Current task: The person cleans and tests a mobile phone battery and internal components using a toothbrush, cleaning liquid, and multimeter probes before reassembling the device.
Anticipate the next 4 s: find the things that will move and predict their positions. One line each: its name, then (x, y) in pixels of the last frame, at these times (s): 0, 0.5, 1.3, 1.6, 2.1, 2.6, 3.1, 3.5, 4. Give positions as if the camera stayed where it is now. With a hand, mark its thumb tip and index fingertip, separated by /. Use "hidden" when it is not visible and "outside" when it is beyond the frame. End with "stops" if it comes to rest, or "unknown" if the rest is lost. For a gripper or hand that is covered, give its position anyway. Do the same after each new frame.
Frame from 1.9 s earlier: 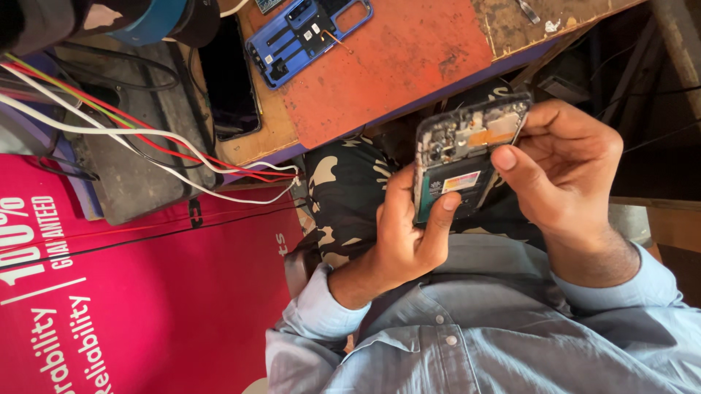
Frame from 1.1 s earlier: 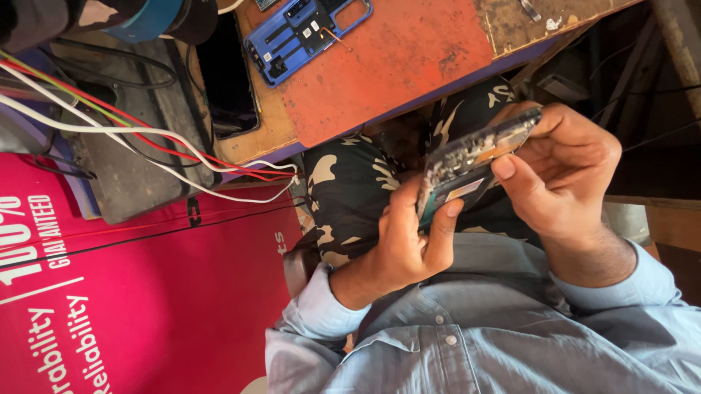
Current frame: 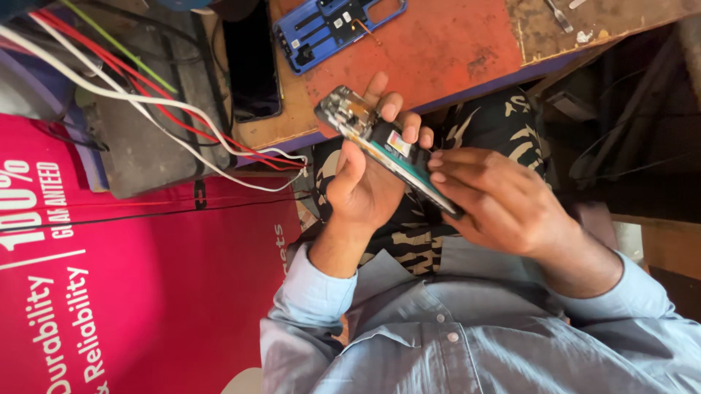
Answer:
opened smartphone body: (386, 151) (404, 169) (421, 172) stops
left hand: (347, 153)/(381, 97) (390, 168)/(376, 144) (449, 193)/(411, 170) (450, 197)/(412, 171) (451, 200)/(412, 176) (452, 199)/(414, 176) (454, 200)/(416, 175) (453, 200)/(416, 176) (452, 194)/(414, 170)
right hand: (446, 198)/(439, 176) (468, 206)/(461, 183) (471, 203)/(470, 201) (472, 205)/(474, 203) stops

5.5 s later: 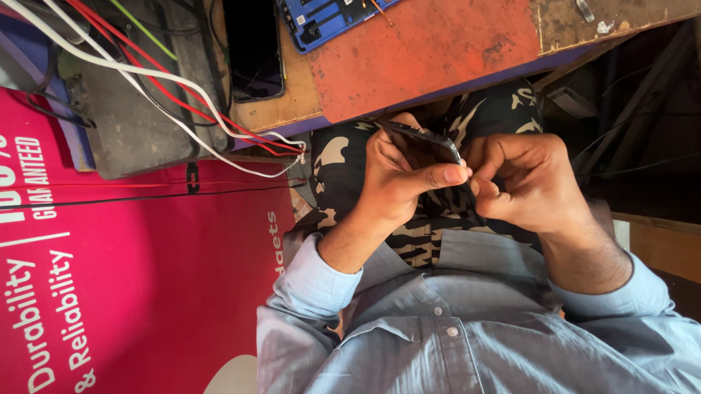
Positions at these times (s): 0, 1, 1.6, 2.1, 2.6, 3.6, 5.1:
opened smartphone body: (433, 159) (433, 161) (424, 153) (443, 125) (451, 128) (455, 113) (484, 158)
left hand: (457, 173)/(426, 153) (455, 170)/(430, 150) (433, 130)/(423, 123) (360, 120)/(408, 93) (417, 144)/(424, 113) (417, 139)/(414, 92) (473, 184)/(472, 154)
right hand: (476, 187)/(484, 190) (469, 180)/(479, 184) (440, 185)/(454, 158) (459, 163)/(476, 159) (462, 169)/(458, 145) (469, 158)/(471, 141) (506, 157)/(509, 141)

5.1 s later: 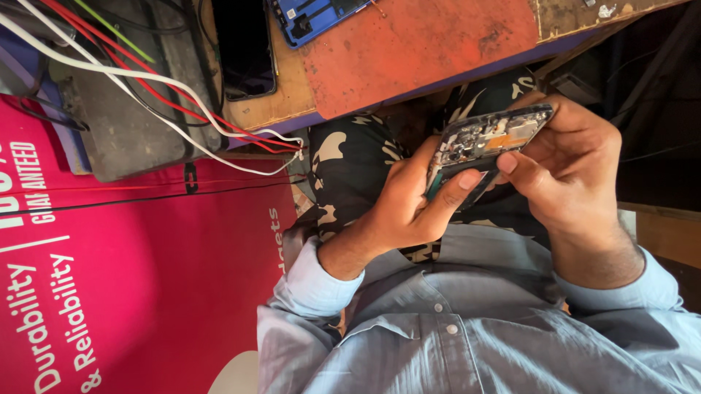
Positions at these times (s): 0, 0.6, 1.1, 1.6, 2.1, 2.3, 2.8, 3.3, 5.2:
opened smartphone body: (482, 153) (464, 150) (449, 142) (445, 138) (454, 143) (454, 145) (414, 128) (415, 124) outside
black phone battery: (469, 181) (457, 180) (446, 169) (443, 163) (449, 169) (448, 170) (417, 149) (418, 147) (503, 52)
left hand: (471, 180)/(470, 149) (454, 156)/(467, 126) (429, 135)/(460, 113) (384, 121)/(456, 116) (404, 135)/(458, 120) (410, 135)/(459, 121) (371, 103)/(426, 89) (372, 106)/(423, 88) unknown
right hand: (505, 152)/(508, 135) (503, 146)/(494, 123) (508, 128)/(520, 107) (489, 130)/(502, 107) (482, 129)/(517, 98) (481, 129)/(508, 93) (435, 193)/(441, 176) (429, 189)/(440, 179) (509, 53)/(515, 3)

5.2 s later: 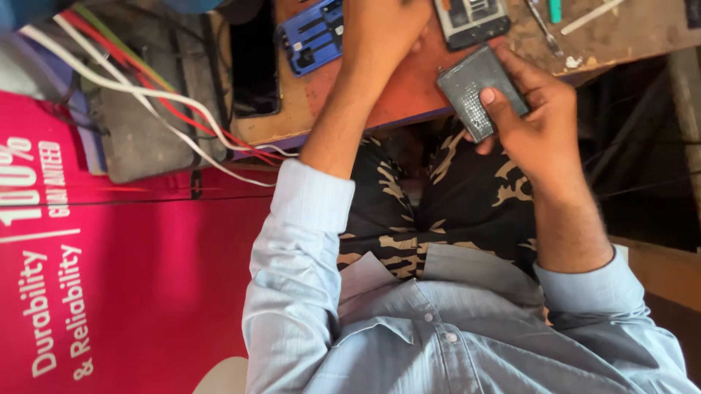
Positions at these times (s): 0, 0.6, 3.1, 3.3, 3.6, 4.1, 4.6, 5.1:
black phone battery: (480, 92) (399, 77) (407, 73) stops
red multimeter probe with lead: hidden hidden hidden hidden (70, 205) (274, 295) (308, 290) (370, 228)
black multimeter probe with lead: hidden hidden hidden hidden (47, 211) (281, 299) (299, 291) (344, 240)
right hand: (484, 94)/(490, 52) (387, 103)/(402, 70) (372, 184)/(381, 181) (368, 194)/(377, 192) (346, 225)/(350, 220) (309, 303)/(300, 293) (332, 291)/(310, 260) (378, 245)/(363, 237)

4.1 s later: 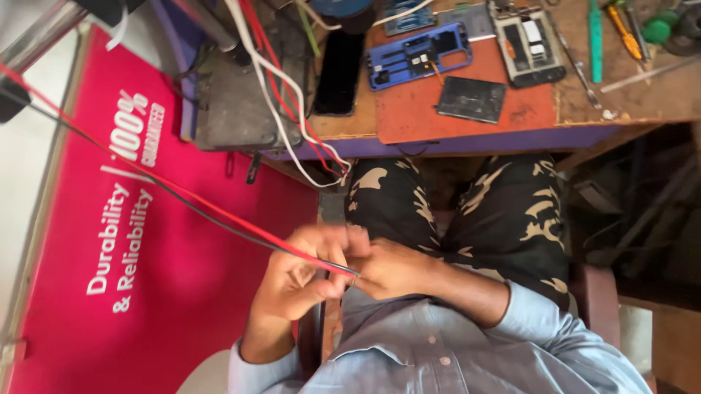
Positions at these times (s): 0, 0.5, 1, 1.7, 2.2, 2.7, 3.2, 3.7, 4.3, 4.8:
red multimeter probe with lead: (323, 264) (361, 259) (425, 217) (511, 144) (478, 112) (500, 111) (500, 113) stops
black multimeter probe with lead: (329, 269) (354, 258) (397, 226) (381, 154) (381, 155) (393, 153) (393, 153) (397, 153) (401, 152) (405, 151)
left hand: (341, 287)/(349, 256) (255, 313)/(312, 302) (436, 230)/(428, 180) (384, 156)/(372, 153) (399, 138)/(393, 136) (421, 130)/(417, 115) (420, 128)/(417, 117) (424, 128)/(418, 116) stops
right hand: (345, 284)/(339, 274) (374, 273)/(360, 241) (430, 233)/(417, 224) (461, 142)/(479, 105) (457, 127)/(458, 107) (466, 106)/(464, 100) (465, 104)/(466, 105) (463, 106)/(464, 105) (456, 103)/(459, 103) (467, 111)/(468, 105)

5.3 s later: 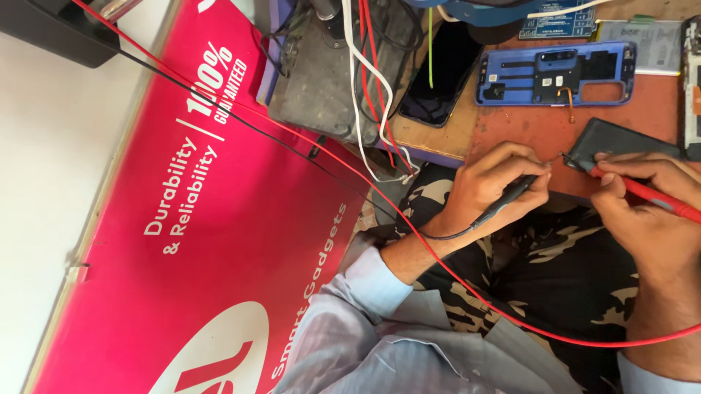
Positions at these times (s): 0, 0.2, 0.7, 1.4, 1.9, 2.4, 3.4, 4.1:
opened smartphone body: (692, 90) (692, 90) (692, 90) (692, 90) (692, 90) (692, 90) outside (623, 185)
black phone battery: (619, 151) (619, 151) (619, 151) (619, 151) (619, 151) (657, 165) outside (673, 257)
red multimeter probe with lead: (644, 192) (654, 200) (644, 196) (689, 229) (326, 233) hidden hidden (374, 222)
black multimeter probe with lead: (508, 197) (504, 199) (506, 197) (492, 214) (310, 224) hidden hidden hidden
left hand: (545, 182)/(541, 171) (546, 182)/(538, 172) (548, 180)/(538, 172) (539, 197)/(534, 184) (334, 256)/(315, 256) (314, 240)/(307, 238) (398, 229)/(382, 237) (573, 262)/(568, 192)
right hand: (605, 166)/(608, 171) (605, 168)/(607, 168) (603, 166)/(606, 169) (631, 192)/(640, 190) (474, 238)/(472, 207) (629, 188)/(679, 161) outside (588, 253)/outside

